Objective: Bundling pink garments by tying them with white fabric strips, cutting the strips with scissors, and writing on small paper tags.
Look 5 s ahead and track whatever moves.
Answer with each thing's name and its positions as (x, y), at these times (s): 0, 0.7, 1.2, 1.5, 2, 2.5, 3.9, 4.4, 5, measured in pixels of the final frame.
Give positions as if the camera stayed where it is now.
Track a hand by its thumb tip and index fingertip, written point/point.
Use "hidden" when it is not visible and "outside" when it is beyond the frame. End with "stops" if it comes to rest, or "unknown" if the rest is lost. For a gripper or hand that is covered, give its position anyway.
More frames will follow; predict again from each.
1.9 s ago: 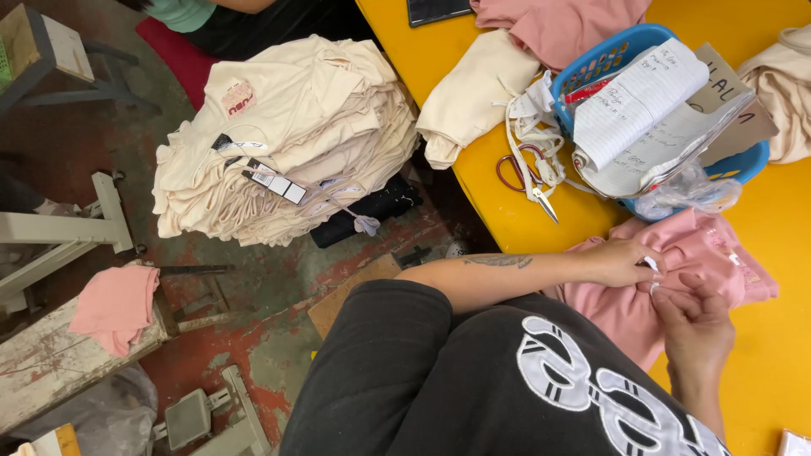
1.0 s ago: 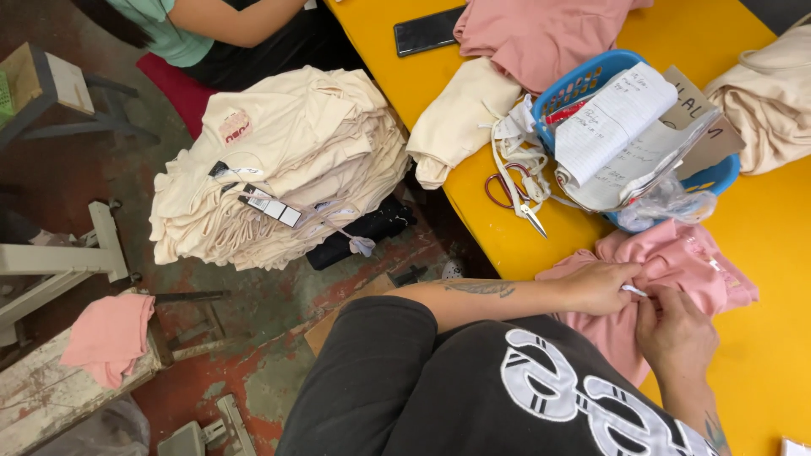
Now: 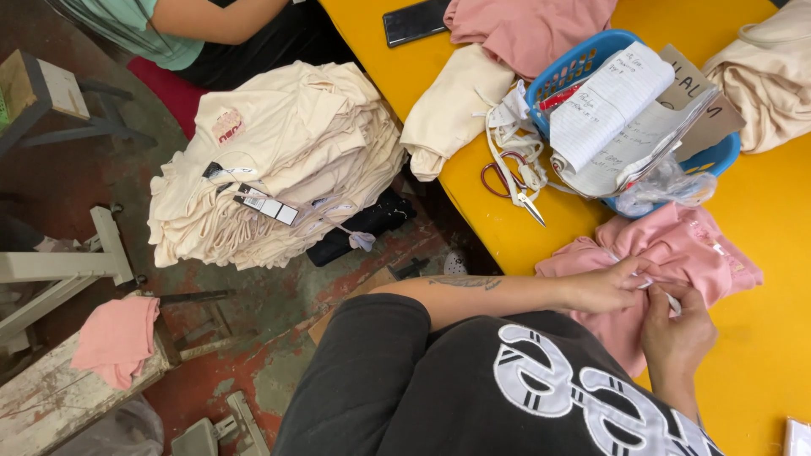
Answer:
pink garment bundle: (659, 269) (662, 268) (664, 271) (664, 270) (663, 269) (662, 267) (652, 271) (672, 273) (709, 250)
white fabric tie strip: (654, 288) (656, 296) (657, 291) (656, 290) (650, 286) (645, 283) (621, 272) (654, 267) (694, 230)
left hand: (635, 300)/(664, 271) (645, 283)/(651, 278) (622, 272)/(653, 266) (630, 275)/(638, 277) (634, 283)/(642, 272) (633, 282)/(626, 271) (581, 266)/(587, 261) (617, 280)/(635, 242) (550, 254)/(563, 242)
right hand: (658, 288)/(659, 291) (655, 293)/(658, 300) (665, 298)/(665, 305) (663, 296)/(669, 308) (681, 296)/(664, 304) (683, 297)/(664, 304) (646, 281)/(643, 283) (694, 275)/(676, 289) (654, 246)/(666, 258)

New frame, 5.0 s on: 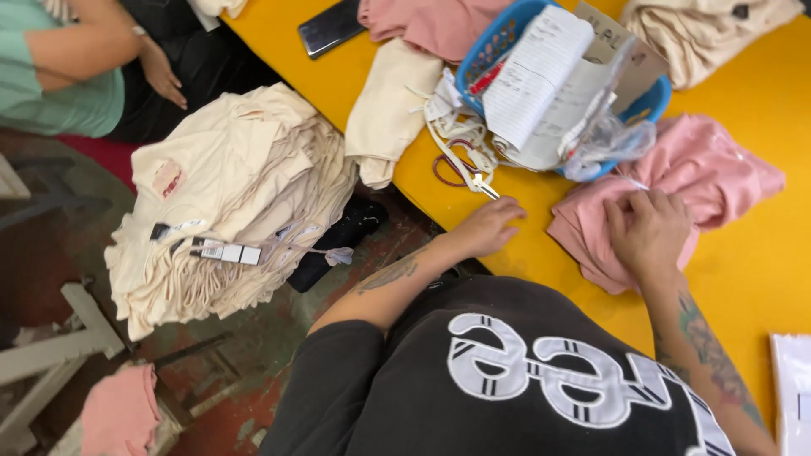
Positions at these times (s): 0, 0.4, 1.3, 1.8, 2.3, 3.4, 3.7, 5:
white fabric tie strip: (636, 185) (664, 192) stops
paper tag with long white strips: (445, 99) (445, 99) (437, 80) (504, 183) (492, 209) (488, 209) (489, 207) hidden
left hand: (517, 228)/(527, 213) (471, 201)/(478, 185) (432, 87)/(432, 78) (468, 203)/(477, 209) (450, 206)/(461, 188) (461, 203)/(455, 201) (470, 198)/(465, 172) (491, 141)/(485, 122)
right hand: (612, 199)/(626, 208) (610, 197)/(629, 202) (612, 198)/(631, 208) (554, 217)/(563, 218) (511, 216)/(529, 195) (518, 216)/(526, 213) (510, 229)/(514, 223) unknown

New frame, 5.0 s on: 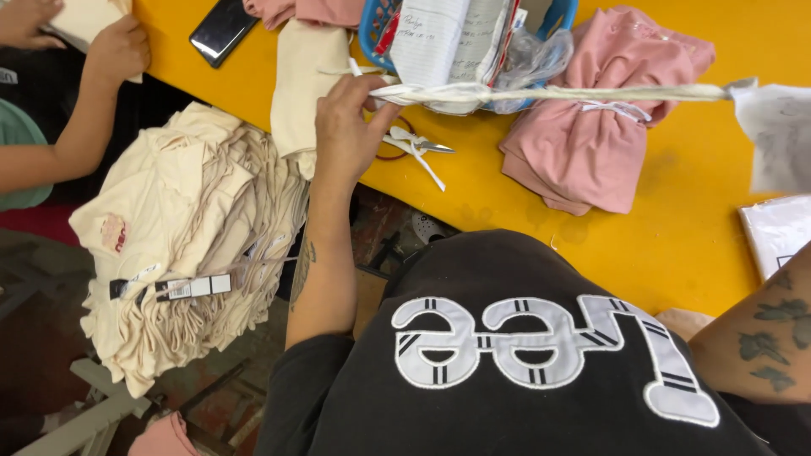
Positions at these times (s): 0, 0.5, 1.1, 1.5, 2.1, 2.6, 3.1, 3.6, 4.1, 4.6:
red-handled scissors: (408, 142) (408, 142) (408, 142) (409, 143) (411, 141) (408, 145) (425, 179) (426, 173) (477, 194) (487, 188)
paper tag with long white strips: hidden hidden (675, 119) (650, 145) (654, 142) (658, 143) stops
small folded white tag with strip: (399, 94) (417, 122) (456, 151) (532, 182) (561, 176) (534, 176) (533, 145) (565, 151) (544, 196) (532, 208)
knotted cream fabric strip: (416, 149) (416, 149) (416, 149) (416, 149) (424, 148) (424, 143) (454, 157) (464, 152) (491, 181) (504, 173)
left hand: (400, 104)/(387, 86) (392, 113)/(393, 111) (459, 119)/(481, 118) (415, 131)/(418, 132) (406, 152)/(407, 147) (383, 152)/(390, 137) (427, 194)/(424, 192) (424, 199)/(435, 187) (465, 215)/(485, 199) (477, 209)/(496, 187)

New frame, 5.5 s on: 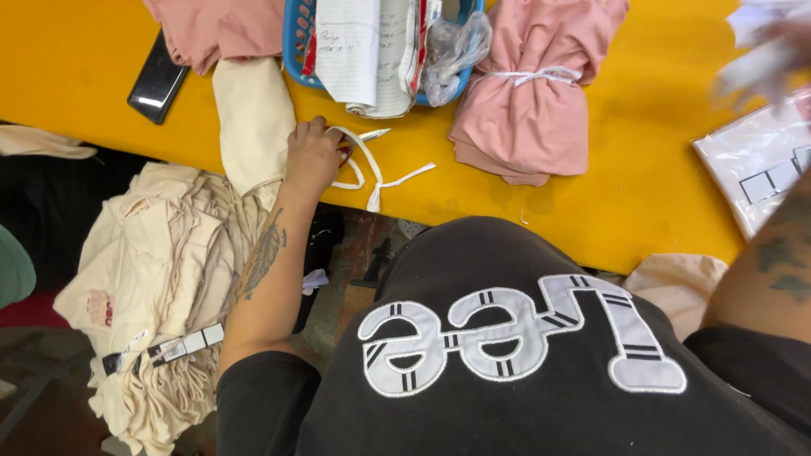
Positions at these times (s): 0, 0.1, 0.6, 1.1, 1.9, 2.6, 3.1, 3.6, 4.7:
white fabric tie strip: (532, 76) (532, 76) (532, 76) (532, 76) (532, 76) (534, 81) (530, 79) (526, 80) (507, 87)
small folded white tag with strip: (750, 73) (664, 100) (534, 116) (517, 128) (535, 131) (515, 150) (509, 149) (508, 147) (514, 153)
left hand: (341, 150)/(341, 138) (362, 156)/(361, 144) (528, 119)/(517, 90) (492, 125)/(492, 108) (509, 125)/(511, 131) (519, 69)/(518, 62) (504, 82)/(514, 79) (501, 90)/(508, 88) (499, 103)/(509, 94)
right hand: (721, 48)/(741, 15) (673, 67)/(726, 1) (520, 96)/(530, 56) (518, 115)/(519, 110) (538, 128)/(536, 125) (536, 81)/(542, 67) (544, 79)/(542, 75) (524, 89)/(524, 80) (516, 86)/(520, 91)

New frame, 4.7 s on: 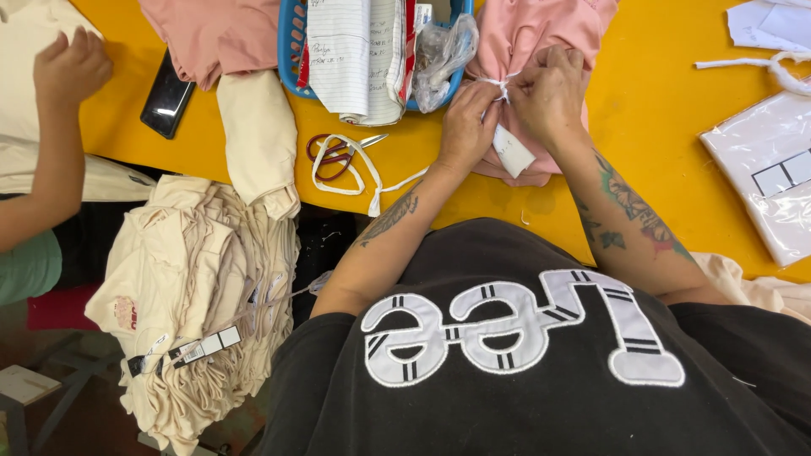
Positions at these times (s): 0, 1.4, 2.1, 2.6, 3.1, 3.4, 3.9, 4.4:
white fabric tie strip: (502, 84) (514, 79) (521, 78) (519, 78) stops
small folded white tag with strip: (512, 151) (512, 149) (484, 162) (479, 156) (481, 152) (480, 160) (475, 166) (473, 163)
left hand: (494, 101)/(503, 92) (498, 94)/(505, 89) (505, 80)/(503, 81) (499, 82)/(503, 80) (483, 97)/(490, 86) (496, 100)/(492, 88) (501, 98)/(506, 90) (498, 94)/(501, 90)
right hand: (512, 82)/(517, 87) (513, 83)/(509, 86) (505, 95)/(514, 90) (506, 91)/(512, 89) (515, 87)/(515, 85) (507, 90)/(512, 82) (527, 90)/(532, 89) (520, 81)/(524, 78)

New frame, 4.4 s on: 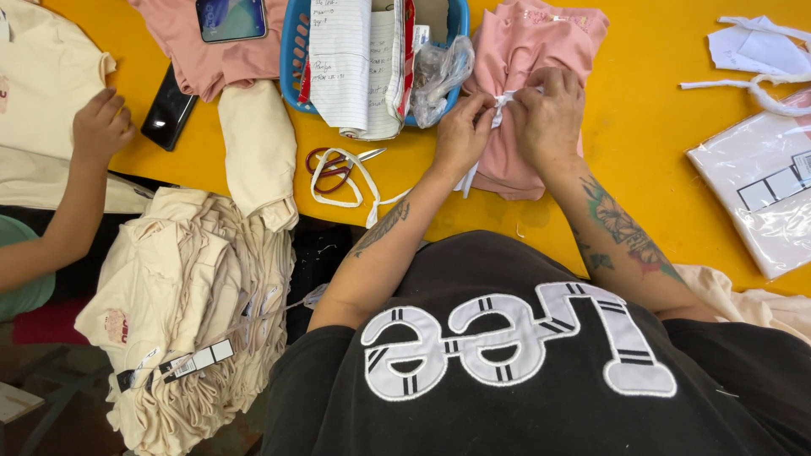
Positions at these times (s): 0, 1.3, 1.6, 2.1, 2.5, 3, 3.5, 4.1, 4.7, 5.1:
small folded white tag with strip: (468, 177) (488, 149) (493, 146) (491, 155) (490, 156) (505, 129) (507, 125) (508, 125) (499, 143) (499, 141)
left hand: (492, 111)/(495, 108) (511, 106)/(520, 81) (510, 107)/(522, 89) (507, 107)/(509, 98) (506, 114)/(503, 100) (497, 112)/(495, 106) (499, 111)/(501, 104) (500, 104)/(505, 93) stops

